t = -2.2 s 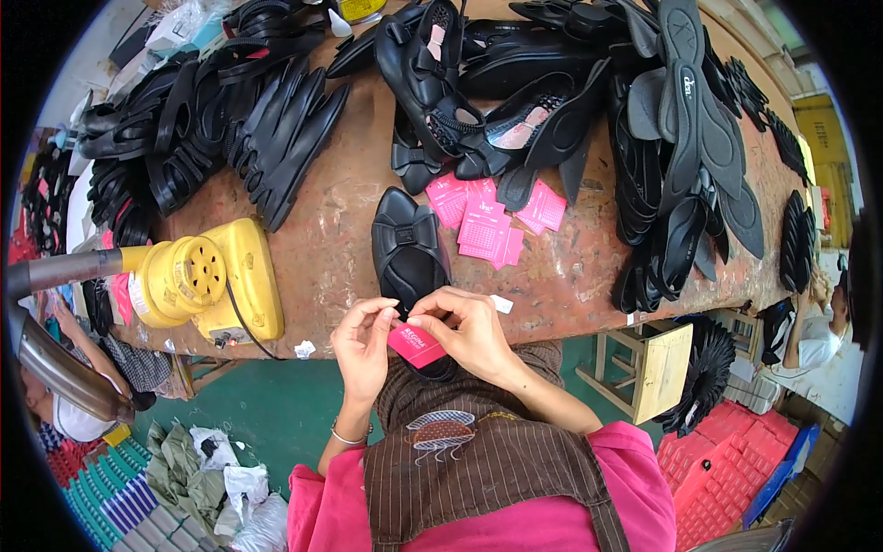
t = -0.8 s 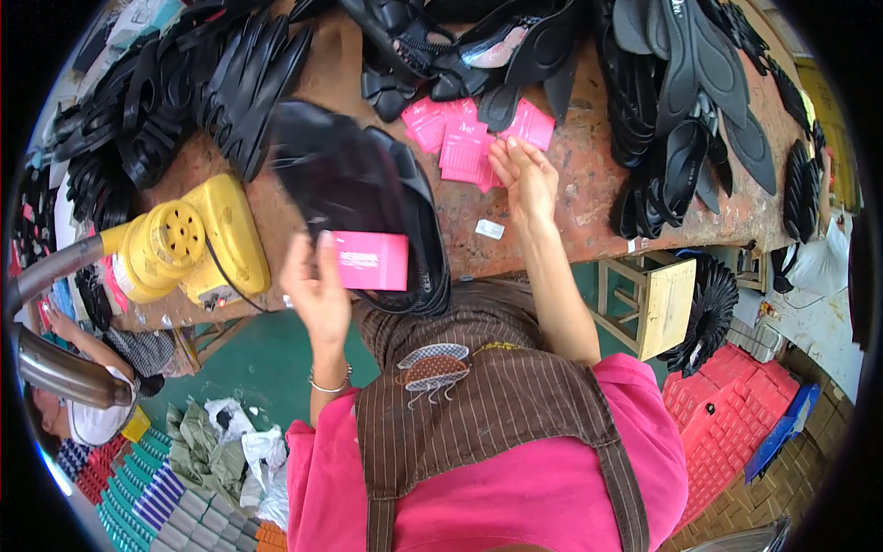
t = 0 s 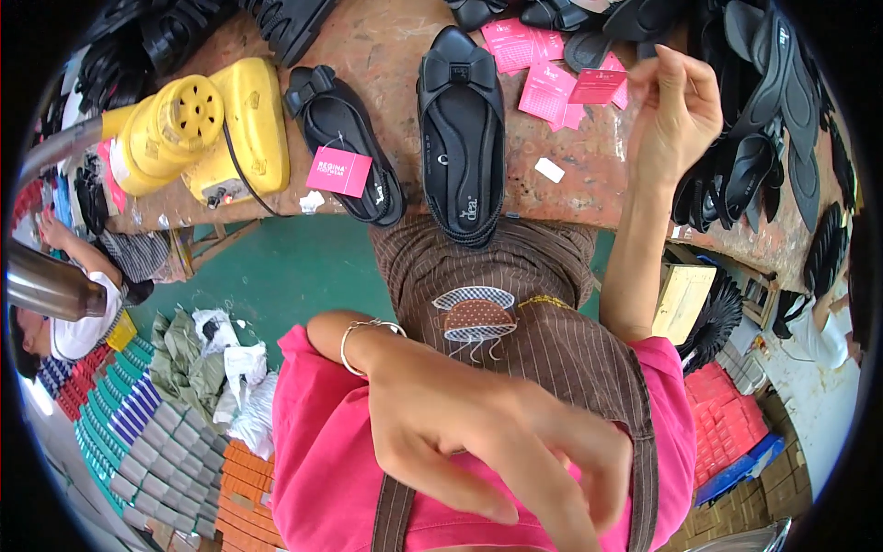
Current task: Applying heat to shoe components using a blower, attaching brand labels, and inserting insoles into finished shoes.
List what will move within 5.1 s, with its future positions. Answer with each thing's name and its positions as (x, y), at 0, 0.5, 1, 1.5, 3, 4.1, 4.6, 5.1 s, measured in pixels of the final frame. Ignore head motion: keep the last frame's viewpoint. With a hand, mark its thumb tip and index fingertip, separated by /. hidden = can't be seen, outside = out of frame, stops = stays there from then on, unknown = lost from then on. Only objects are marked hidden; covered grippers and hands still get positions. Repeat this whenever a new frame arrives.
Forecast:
black slingback shoe with bow: (461, 135) (461, 135) (461, 135) (461, 135) (461, 135) (461, 135) (302, 75) (324, 128)
pink brand tag: (596, 87) (599, 139) (562, 174) (553, 172) (454, 197) (459, 176) (364, 151) (327, 162)
left hand: (514, 500)/(562, 544) (494, 526)/outside (538, 377)/(566, 409) (426, 164)/(427, 148) (417, 143)/(422, 134) (439, 147)/(419, 134) (309, 138)/(316, 165) (294, 142)/(287, 142)
right hand: (663, 56)/(653, 50) (515, 138)/(513, 119) (461, 171)/(473, 166) (451, 162)/(455, 159) (456, 163)/(461, 159) (474, 132)/(476, 123) (541, 15)/(546, 13) (552, 67)/(549, 67)

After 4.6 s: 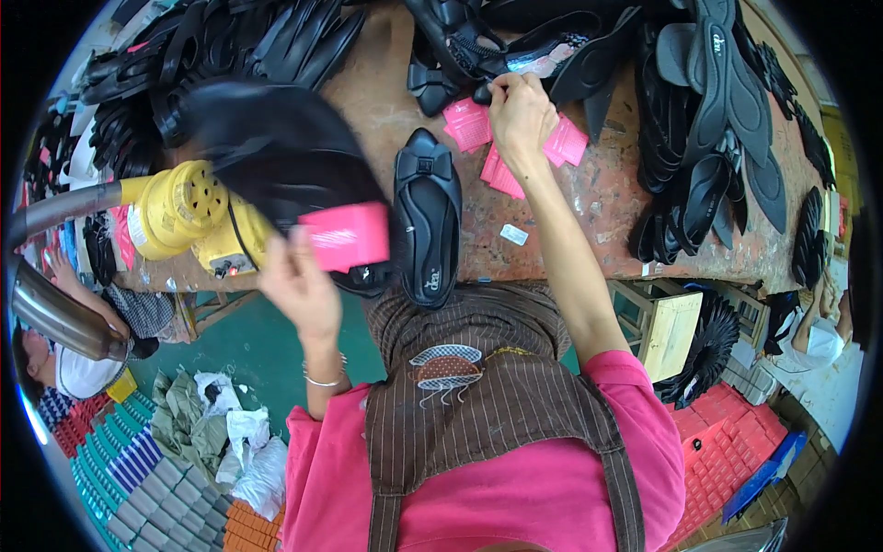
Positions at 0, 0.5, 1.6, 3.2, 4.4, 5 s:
black slingback shoe with bow: (290, 172) (313, 212) stops
pink brand tag: (345, 236) (318, 242) stops
pink brand tag: (505, 166) (496, 157) (505, 232) (464, 258) (426, 258) (426, 258)
left hand: (300, 226)/(307, 248) (288, 225)/(282, 223) (400, 235)/(396, 228) (423, 229)/(424, 227) (407, 224)/(405, 209) (409, 223)/(406, 214)
right hand: (494, 86)/(499, 84) (503, 140)/(502, 139) (423, 219)/(418, 219) (454, 240)/(437, 232) (423, 224)/(423, 221) (419, 227)/(420, 223)

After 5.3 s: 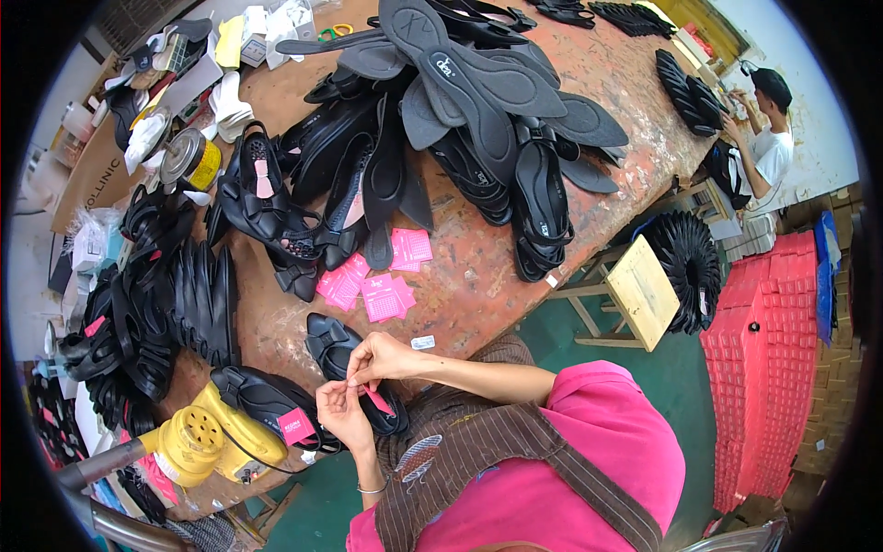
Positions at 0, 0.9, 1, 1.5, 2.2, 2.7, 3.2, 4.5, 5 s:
black slingback shoe with bow: hidden hidden hidden (339, 431) (238, 421) (59, 403) (94, 341) hidden hidden
black slingback shoe with bow: (270, 404) (270, 404) (270, 404) (309, 415) (224, 407) (60, 392) (92, 331) hidden hidden
black slingback shoe with bow: (345, 362) (350, 369) (351, 370) (225, 359) (202, 384) (62, 377) (89, 317) hidden hidden
pink brand tag: (379, 402) (375, 396) (375, 393) (258, 385) (229, 430) (68, 371) hidden hidden hidden
dark grey insole: (451, 76) (451, 76) (451, 76) (451, 76) (451, 76) (435, 75) (427, 80) (614, 138) (518, 249)
black slingback shoe with bow: (262, 186) (262, 186) (262, 186) (262, 186) (262, 186) (262, 186) (262, 186) (262, 186) (252, 218)
dark grey insole: hidden hidden hidden hidden hidden hidden hidden (410, 65) (417, 83)
left hand: (349, 381)/(342, 382) (362, 390)/(322, 378) (348, 386)/(329, 376) (273, 442)/(289, 419) (227, 443)/(216, 425) (71, 384)/(82, 390) (92, 341)/(78, 353) (428, 146)/(443, 117) (276, 231)/(257, 205)
right hand: (353, 383)/(352, 381) (378, 370)/(386, 357) (386, 390)/(385, 355) (286, 371)/(258, 340) (474, 147)/(474, 129) (457, 117)/(477, 88) (454, 115)/(466, 93) (603, 72)/(553, 36) (523, 202)/(467, 207)

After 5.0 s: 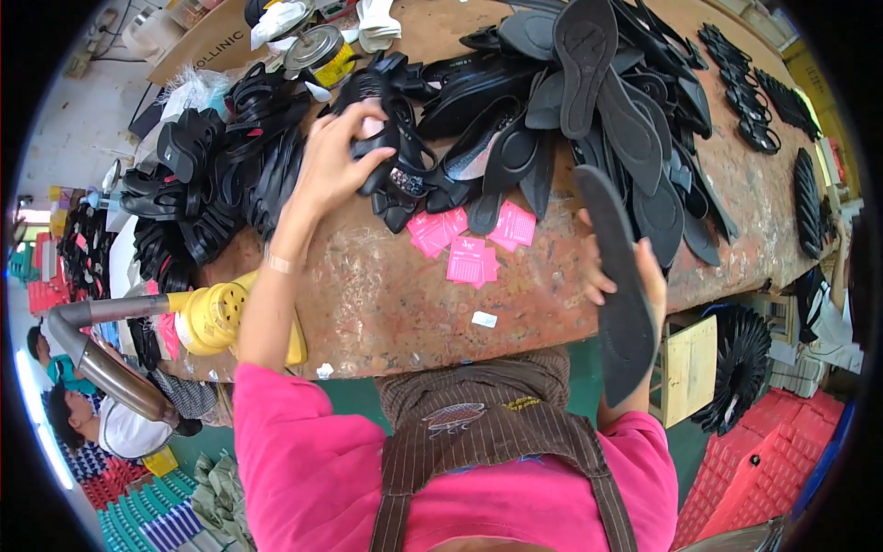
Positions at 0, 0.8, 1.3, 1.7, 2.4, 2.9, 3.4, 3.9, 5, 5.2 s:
dark grey insole: (621, 283) (423, 331) (409, 324) (416, 320) (393, 310) (406, 340) (395, 306) (392, 298) (318, 316) (323, 328)
black slingback shoe with bow: (370, 131) (380, 319) (393, 320) (398, 319) (390, 313) (399, 302) (400, 300) (401, 299) (316, 311) (321, 318)
dark grey insole: (584, 62) (584, 62) (584, 62) (584, 62) (584, 62) (584, 62) (584, 62) (584, 62) (586, 58) (625, 70)
left hand: (390, 153)/(380, 121) (339, 349)/(334, 331) (360, 332)/(347, 323) (355, 318)/(352, 318) (396, 378)/(392, 391) (441, 373)/(424, 343) (441, 378)/(432, 355) (438, 371)/(427, 347) (345, 385)/(323, 353) (339, 294)/(332, 273)
right hand: (644, 239)/(588, 214) (415, 346)/(397, 332) (386, 337)/(371, 324) (390, 337)/(370, 321) (389, 278)/(388, 241) (413, 362)/(388, 338) (394, 312)/(386, 287) (387, 315)/(375, 284) (583, 95)/(605, 83) (607, 103)/(603, 93)

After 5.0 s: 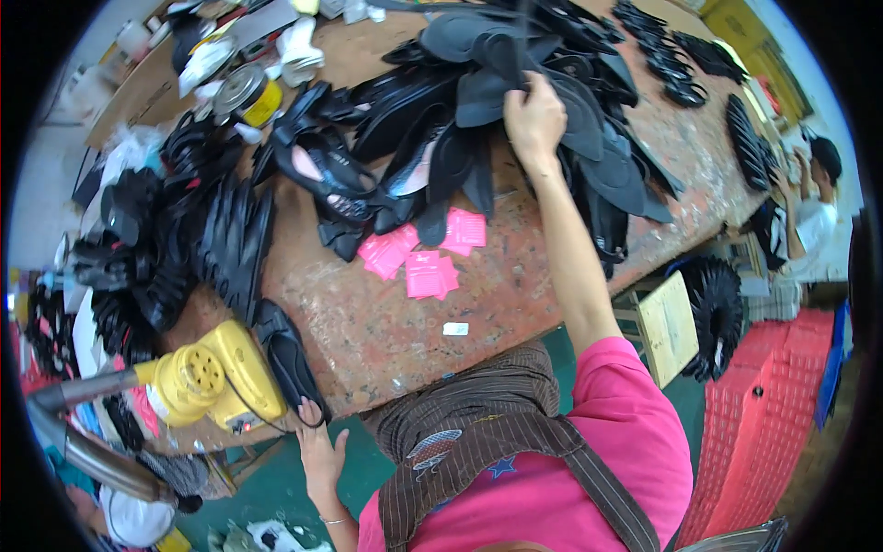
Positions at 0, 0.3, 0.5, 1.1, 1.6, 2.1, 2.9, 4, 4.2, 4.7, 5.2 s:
dark grey insole: (513, 55) (552, 59) (590, 104) (543, 315) (440, 352) (417, 356) (392, 351) (383, 334) (373, 327) (377, 326) (378, 334)
black slingback shoe with bow: (326, 172) (326, 172) (326, 175) (405, 345) (398, 359) (402, 356) (397, 359) (390, 322) (384, 317) (381, 315) (372, 328)
left hand: (334, 429)/(304, 400) (309, 335)/(297, 315) (329, 184)/(287, 182) (369, 330)/(374, 305) (361, 394)/(340, 378) (371, 379)/(354, 369) (355, 384)/(360, 392) (446, 400)/(433, 382) (444, 400)/(431, 382) (438, 396)/(427, 375) (431, 397)/(418, 376)
right hand: (515, 91)/(534, 77) (539, 94)/(534, 86) (600, 117)/(623, 70) (548, 265)/(514, 261) (431, 372)/(408, 363) (394, 378)/(378, 369) (408, 356)/(387, 347) (393, 345)/(371, 315) (392, 358)/(372, 326) (377, 340)/(364, 307) (359, 333)/(358, 319)

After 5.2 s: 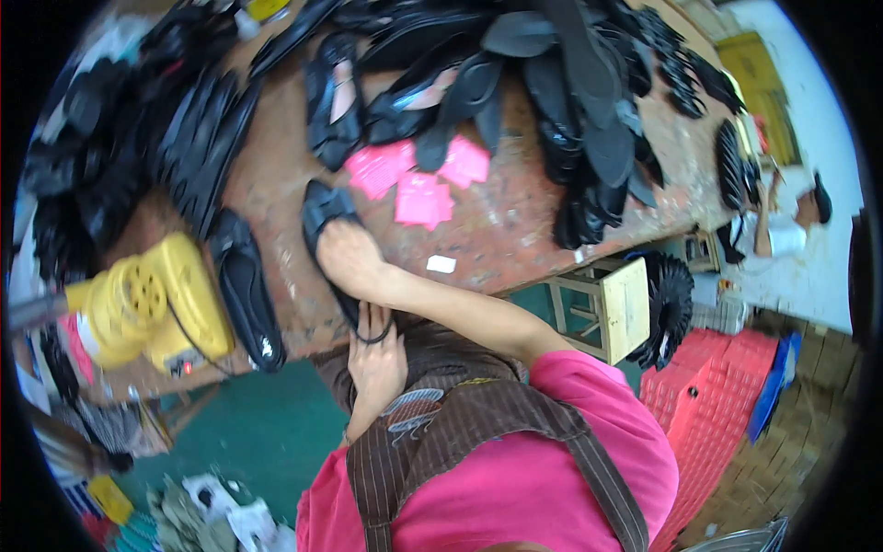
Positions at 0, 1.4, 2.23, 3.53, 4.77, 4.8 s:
dark grey insole: (348, 262) (186, 289) (247, 309) stops
black slingback shoe with bow: (342, 255) (178, 281) (243, 298) stops
dark grey insole: (586, 55) (588, 27) (621, 80) (482, 315) (390, 266) (391, 267)
black slingback shoe with bow: (335, 99) (335, 99) (335, 99) (335, 99) (365, 272) (366, 272)
left hand: (399, 340)/(387, 314) (196, 304)/(195, 307) (225, 248)/(226, 192) (305, 332)/(278, 306) (318, 288)/(304, 283) (316, 286)/(305, 283)
right hand: (327, 259)/(327, 243) (612, 55)/(616, 51) (640, 68)/(617, 64) (478, 283)/(443, 280) (353, 295)/(335, 283) (354, 294)/(335, 282)

